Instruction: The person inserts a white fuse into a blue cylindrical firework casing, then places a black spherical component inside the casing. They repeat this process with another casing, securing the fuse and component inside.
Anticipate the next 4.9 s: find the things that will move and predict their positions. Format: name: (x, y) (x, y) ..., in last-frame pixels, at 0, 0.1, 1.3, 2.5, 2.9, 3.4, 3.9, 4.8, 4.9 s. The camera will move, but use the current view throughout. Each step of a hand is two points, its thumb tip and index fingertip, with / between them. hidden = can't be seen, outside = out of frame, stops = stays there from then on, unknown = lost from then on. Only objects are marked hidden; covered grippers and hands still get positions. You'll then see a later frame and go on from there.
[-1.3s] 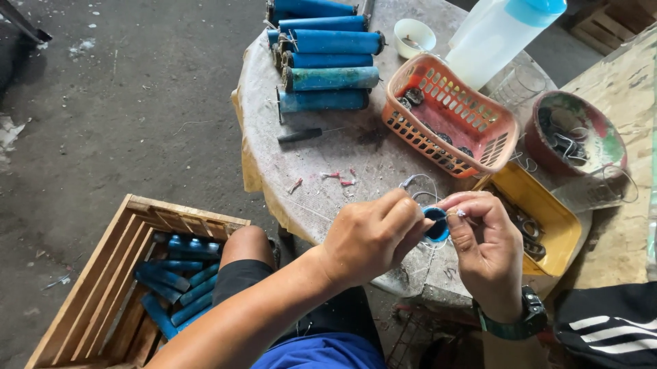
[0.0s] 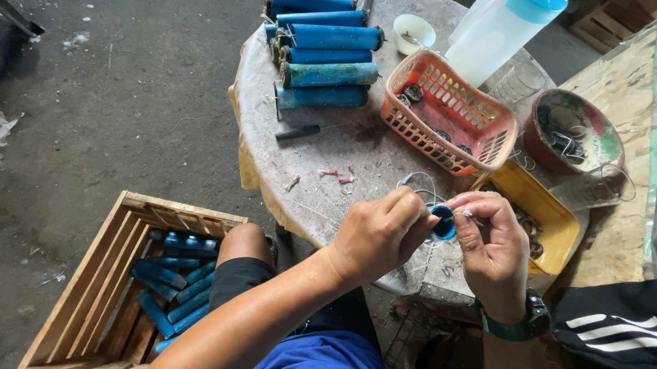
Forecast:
blue cylindrical casing: (441, 222) (442, 222) (439, 236) (434, 240) (425, 238) (420, 239) (417, 236) (433, 248) (434, 250)
white fuse string: (464, 213) (463, 214) (447, 221) (444, 214) (435, 212) (433, 215) (431, 215) (444, 218) (447, 219)
left hand: (433, 217)/(412, 221) (433, 215)/(410, 220) (437, 213)/(427, 206) (430, 213)/(425, 208) (423, 202)/(406, 210) (419, 201)/(405, 216) (415, 195)/(406, 215) (437, 213)/(426, 214) (438, 214)/(425, 213)
right hand: (458, 213)/(463, 216) (457, 213)/(461, 218) (443, 222)/(446, 223) (439, 215)/(442, 221) (436, 218)/(436, 217) (434, 221)/(435, 220) (430, 221)/(432, 219) (445, 226)/(446, 225) (447, 228)/(446, 227)

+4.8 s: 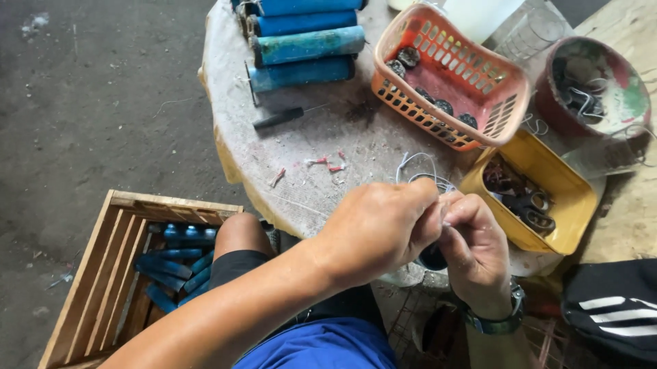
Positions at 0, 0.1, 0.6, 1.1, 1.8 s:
blue cylindrical casing: (432, 256) (434, 258) (451, 254) (456, 247) (460, 249)
white fuse string: (445, 222) (448, 224) (468, 225) (479, 226) (481, 229)
left hand: (435, 218)/(422, 219) (437, 221)/(421, 221) (458, 246)/(434, 230) (437, 258)/(429, 255) (434, 259)/(431, 257)
right hand: (446, 231)/(447, 227) (448, 233)/(448, 229) (470, 231)/(468, 227) (479, 229)/(477, 228) (481, 232)/(478, 230)

